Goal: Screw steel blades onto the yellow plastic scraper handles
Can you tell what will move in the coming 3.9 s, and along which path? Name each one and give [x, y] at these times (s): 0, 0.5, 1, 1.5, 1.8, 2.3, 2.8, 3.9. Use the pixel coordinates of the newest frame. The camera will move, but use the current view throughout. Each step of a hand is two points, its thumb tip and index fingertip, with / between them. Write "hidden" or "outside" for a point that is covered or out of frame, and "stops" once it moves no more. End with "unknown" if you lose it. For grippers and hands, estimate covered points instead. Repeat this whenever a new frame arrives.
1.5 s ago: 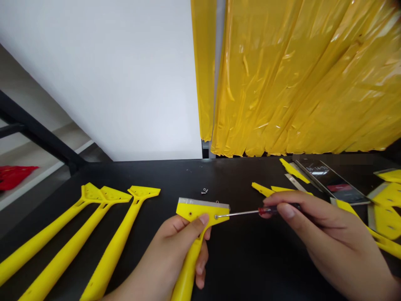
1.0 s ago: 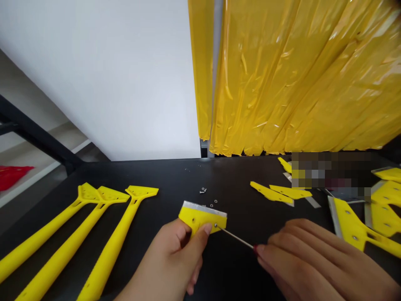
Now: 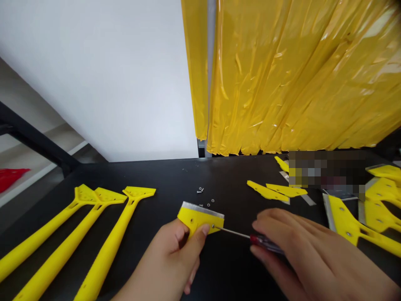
small screwdriver with dark red handle: [254, 239] [254, 241] [253, 241] [254, 241] [252, 236] [251, 233] [254, 235] [280, 249]
yellow scraper with steel blade: [195, 234] [196, 235] [196, 235] [196, 234] [195, 232] [194, 232] [196, 235] [181, 249]
left hand: [209, 222]/[196, 259] [211, 223]/[197, 262] [211, 221]/[199, 257] [212, 222]/[198, 254] [211, 223]/[196, 255] [209, 218]/[195, 253] [212, 224]/[197, 269] [189, 202]/[199, 210]
right hand: [267, 243]/[257, 243] [266, 243]/[258, 246] [263, 247]/[258, 248] [259, 241]/[264, 247] [260, 236]/[264, 244] [262, 236]/[261, 246] [256, 233]/[266, 253] [260, 232]/[249, 234]

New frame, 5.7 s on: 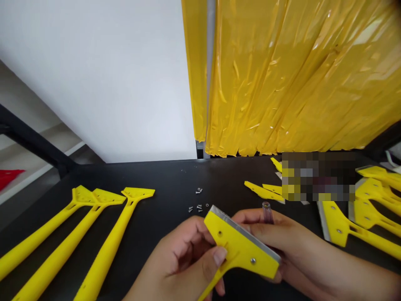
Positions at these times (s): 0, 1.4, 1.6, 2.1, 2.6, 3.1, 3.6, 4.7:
small screwdriver with dark red handle: [268, 216] [248, 192] [234, 203] [230, 204] [228, 204] [247, 201] [247, 210] [251, 230]
yellow scraper with steel blade: [224, 263] [179, 236] [179, 236] [178, 237] [180, 238] [173, 236] [196, 250] [196, 251]
small steel screw: hidden hidden hidden hidden hidden [206, 201] [204, 209] [205, 213]
right hand: [236, 225]/[231, 237] [246, 187]/[244, 194] [234, 201]/[234, 205] [230, 204]/[227, 206] [229, 204]/[225, 205] [249, 204]/[242, 204] [249, 211]/[241, 210] [260, 236]/[252, 239]

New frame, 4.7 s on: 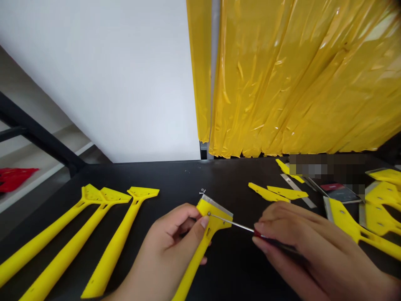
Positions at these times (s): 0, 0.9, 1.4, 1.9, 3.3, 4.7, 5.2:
small screwdriver with dark red handle: [256, 232] [249, 233] [250, 231] [247, 228] [246, 226] hidden hidden
yellow scraper with steel blade: [199, 251] [197, 250] [198, 251] [196, 249] [197, 232] hidden hidden
left hand: [214, 218]/[211, 233] [208, 216]/[202, 235] [210, 216]/[203, 233] [209, 214]/[202, 232] [205, 222]/[201, 237] unknown
right hand: [264, 239]/[256, 241] [264, 241]/[262, 245] [257, 235]/[257, 241] [256, 237]/[253, 237] [247, 221]/[262, 244] unknown

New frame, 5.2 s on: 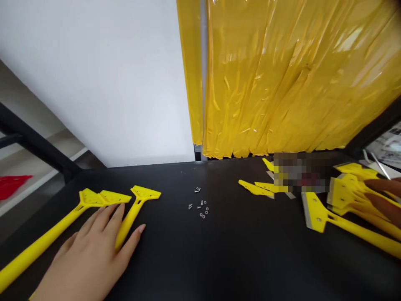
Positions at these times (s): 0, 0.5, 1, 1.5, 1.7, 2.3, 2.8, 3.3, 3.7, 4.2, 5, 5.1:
small screwdriver with dark red handle: hidden [265, 170] [253, 179] [249, 185] [244, 191] [247, 185] [236, 207] [233, 214] [231, 222] [250, 200] [239, 203] [236, 205]
yellow plastic scraper handle: [121, 236] [150, 240] [197, 246] [196, 251] [195, 253] [196, 266] [219, 269] [217, 280] [219, 282] [198, 268] [204, 275] [206, 277]
yellow plastic clamp plate: [256, 189] [256, 189] [251, 197] [250, 221] [250, 221] [250, 221] [250, 221] [250, 221] [250, 221] [250, 221] [241, 236] [235, 237]
steel scraper blade: hidden hidden hidden [242, 192] [237, 204] [240, 196] [237, 234] [236, 241] [234, 246] [219, 230] [225, 237] [225, 242]

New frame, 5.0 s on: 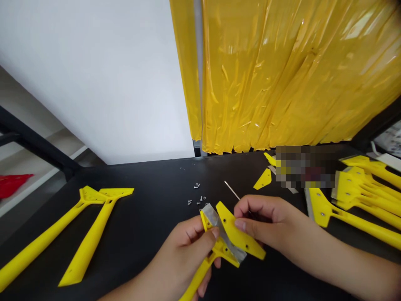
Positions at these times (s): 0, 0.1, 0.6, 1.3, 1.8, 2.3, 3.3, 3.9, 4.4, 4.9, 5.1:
small screwdriver with dark red handle: [239, 199] [236, 201] [232, 205] [234, 211] [240, 197] [230, 195] [207, 177] [206, 172] [224, 187] [225, 199] [224, 199]
yellow plastic scraper handle: [202, 272] [204, 273] [206, 277] [212, 242] [195, 229] [187, 251] [167, 244] [168, 251] [181, 253] [183, 245] [183, 244]
yellow plastic clamp plate: [240, 232] [234, 234] [229, 238] [218, 231] [219, 208] [198, 207] [174, 186] [177, 191] [192, 206] stops
steel scraper blade: [224, 233] [224, 238] [221, 217] [222, 206] [222, 197] [200, 197] [174, 178] [177, 182] [193, 195] stops
left hand: [221, 223]/[224, 242] [222, 224]/[225, 243] [230, 236]/[226, 246] [224, 249]/[227, 243] [213, 218]/[185, 177] [202, 205]/[208, 229] [180, 188]/[187, 203] [183, 191]/[190, 207] [194, 205]/[203, 232] [195, 202]/[204, 224] [197, 203]/[205, 223]
right hand: [232, 220]/[240, 230] [227, 222]/[236, 232] [220, 234]/[235, 234] [223, 245]/[240, 247] [234, 216]/[244, 222] [233, 208]/[225, 207] [213, 187]/[197, 182] [208, 192]/[207, 181] [222, 207]/[225, 212] [218, 207]/[220, 211] [217, 208]/[216, 211]

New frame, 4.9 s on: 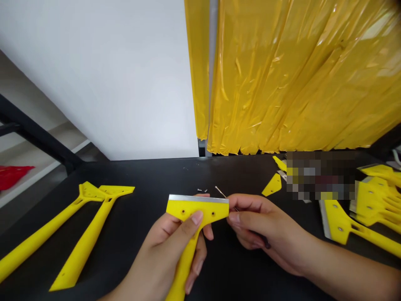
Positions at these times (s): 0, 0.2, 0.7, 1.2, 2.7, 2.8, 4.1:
small screwdriver with dark red handle: [234, 207] [233, 207] [242, 224] [245, 180] [229, 205] [229, 205] [255, 201]
yellow plastic scraper handle: [186, 258] [186, 257] [182, 258] [171, 249] [172, 252] stops
yellow plastic clamp plate: [197, 210] [198, 210] [194, 209] [184, 195] stops
steel scraper blade: [199, 199] [200, 198] [196, 197] [185, 184] [184, 186] stops
left hand: [200, 209]/[209, 234] [203, 210]/[211, 233] [198, 206]/[203, 234] [190, 197]/[192, 220] stops
right hand: [227, 215]/[229, 220] [226, 217]/[223, 220] [228, 214]/[223, 223] [249, 197]/[232, 192] [230, 212]/[219, 208] [229, 212]/[218, 208] [254, 206]/[249, 203]

